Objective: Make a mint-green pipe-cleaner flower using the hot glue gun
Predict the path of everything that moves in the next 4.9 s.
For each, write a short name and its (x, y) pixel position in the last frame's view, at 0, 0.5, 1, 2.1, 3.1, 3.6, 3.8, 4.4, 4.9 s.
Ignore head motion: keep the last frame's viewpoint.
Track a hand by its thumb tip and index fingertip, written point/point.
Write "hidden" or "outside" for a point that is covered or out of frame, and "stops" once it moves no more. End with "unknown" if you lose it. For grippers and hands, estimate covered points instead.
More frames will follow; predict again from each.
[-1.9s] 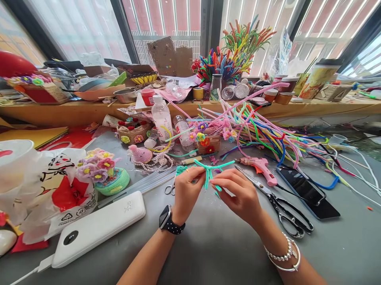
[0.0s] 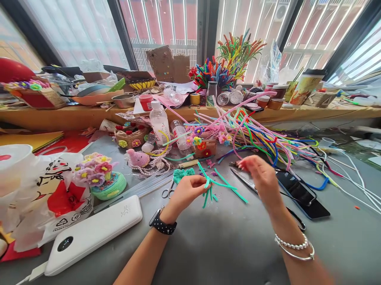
mint-green twisted pipe-cleaner bundle: (209, 181) (210, 187) (211, 187) (211, 190) (202, 171) (206, 174) (213, 181) (212, 182) (211, 179)
left hand: (214, 185)/(213, 189) (216, 193)/(211, 197) (217, 196)/(211, 192) (215, 196)/(213, 199) (207, 174)/(201, 182) (205, 178)/(207, 182) (210, 184)/(214, 191) (214, 187)/(220, 189) (210, 180)/(215, 178)
right hand: (246, 162)/(239, 166) (212, 187)/(217, 195) (214, 188)/(219, 196) (212, 187)/(215, 195) (214, 187)/(206, 186) (215, 189)/(208, 189) (223, 182)/(219, 183) (225, 181)/(229, 185) (217, 187)/(220, 191)

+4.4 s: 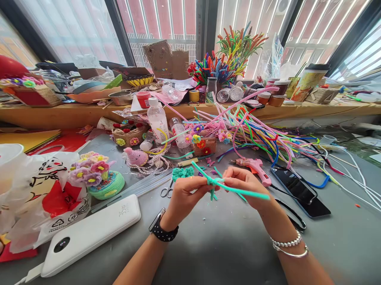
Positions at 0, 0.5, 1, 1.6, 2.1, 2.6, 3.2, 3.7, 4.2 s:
left hand: (214, 187)/(220, 189) (210, 180)/(215, 177) (210, 184)/(214, 192) (210, 188)/(209, 199) (211, 188)/(218, 191) (212, 185)/(217, 187) (213, 184)/(217, 186) (213, 183)/(218, 182) (212, 181)/(217, 183)
right hand: (225, 181)/(229, 185) (217, 187)/(220, 191) (225, 170)/(224, 172) (213, 185)/(214, 191) (214, 184)/(212, 191) (215, 184)/(210, 183) (217, 183)/(210, 179) (217, 182)/(209, 175) (216, 186)/(206, 183)

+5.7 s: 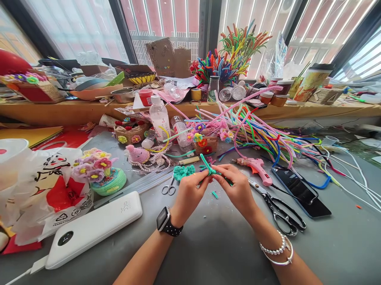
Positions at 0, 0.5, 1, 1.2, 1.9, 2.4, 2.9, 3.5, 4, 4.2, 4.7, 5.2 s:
mint-green twisted pipe-cleaner bundle: (211, 171) (211, 174) (211, 177) (212, 177) (213, 182) (214, 180) (212, 184) (211, 181) (211, 178) (211, 178) (211, 177) (208, 180)
left hand: (211, 178)/(214, 175) (211, 179)/(213, 186) (215, 182)/(214, 194) (216, 182)/(215, 195) (217, 192)/(215, 203) (218, 188)/(218, 194) (216, 186)/(210, 195) (214, 187)/(208, 193) (211, 182)/(211, 190) (214, 183)/(216, 177) (204, 167)/(210, 174) (201, 165)/(208, 173)
right hand: (216, 175)/(209, 168) (216, 175)/(210, 179) (213, 177)/(214, 180) (214, 177)/(215, 183) (214, 180)/(218, 190) (217, 176)/(219, 184) (214, 183)/(214, 188) (216, 182)/(213, 187) (215, 181)/(212, 185) (215, 181)/(212, 186) (217, 180)/(213, 183) (215, 184)/(210, 188)

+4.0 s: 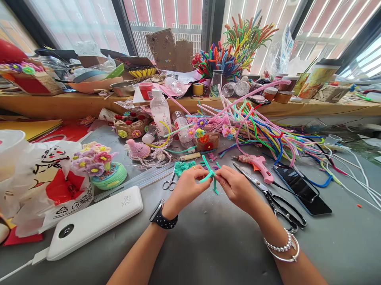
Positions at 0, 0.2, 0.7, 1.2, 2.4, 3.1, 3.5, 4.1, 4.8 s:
mint-green twisted pipe-cleaner bundle: (212, 174) (212, 174) (212, 174) (210, 176) (213, 183) (219, 165) (221, 164) (222, 165) (220, 208)
left hand: (212, 178)/(213, 186) (215, 179)/(218, 174) (206, 163)/(211, 170) (203, 161)/(209, 169) (212, 184)/(216, 186) (220, 177)/(206, 176) (222, 177)/(203, 174) (220, 179)/(203, 174) (213, 189)/(200, 182)
right hand: (217, 177)/(213, 182) (217, 177)/(213, 182) (219, 176)/(214, 180) (216, 181)/(211, 184) (213, 181)/(210, 188) (224, 167)/(220, 173) (227, 166)/(222, 173) (226, 167)/(220, 173) (223, 209)/(224, 217)

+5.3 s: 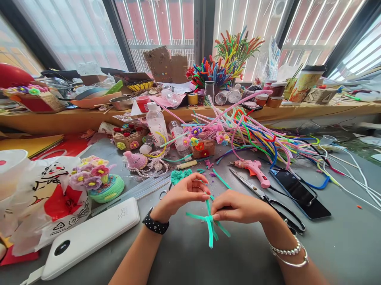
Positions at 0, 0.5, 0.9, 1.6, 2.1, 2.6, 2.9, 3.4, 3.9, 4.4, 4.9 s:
mint-green twisted pipe-cleaner bundle: (210, 219) (209, 193) (212, 173) (213, 172) (213, 173) (207, 182) (206, 182) (208, 182) (210, 185) (211, 188) (212, 183)
left hand: (211, 198)/(207, 184) (211, 187)/(205, 173) (216, 191)/(218, 187) (214, 182)/(212, 187) (203, 183)/(204, 180) (211, 185)/(204, 197) (210, 188)/(209, 195) (211, 189)/(214, 194) (214, 191)/(211, 204) (215, 196)/(213, 209) (214, 190)/(212, 205)
right hand: (213, 218)/(213, 228) (210, 187)/(215, 199) (217, 174)/(214, 182) (218, 172)/(214, 180) (217, 176)/(214, 183) (212, 183)/(208, 186) (211, 183)/(208, 190) (212, 180)/(214, 194) (209, 183)/(215, 195) (210, 183)/(218, 195) (214, 176)/(217, 190)

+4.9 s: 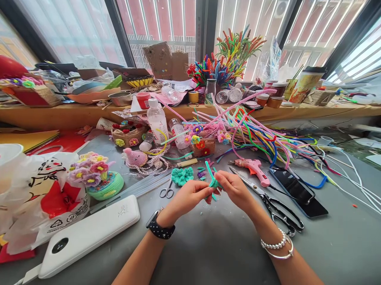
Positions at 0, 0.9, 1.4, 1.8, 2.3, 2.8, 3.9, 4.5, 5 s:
left hand: (216, 189)/(213, 204) (211, 181)/(207, 197) (212, 179)/(212, 193) (214, 185)/(216, 193) (214, 189)/(211, 202) (213, 190)/(209, 203) (213, 187)/(205, 201) (214, 194)/(214, 205) (209, 184)/(209, 191)
right hand: (216, 175)/(219, 189) (213, 176)/(211, 178) (213, 176)/(213, 179) (210, 180)/(210, 180) (210, 179)/(211, 183) (213, 178)/(215, 185) (211, 181)/(218, 193) (212, 186)/(221, 196) (220, 174)/(224, 184)

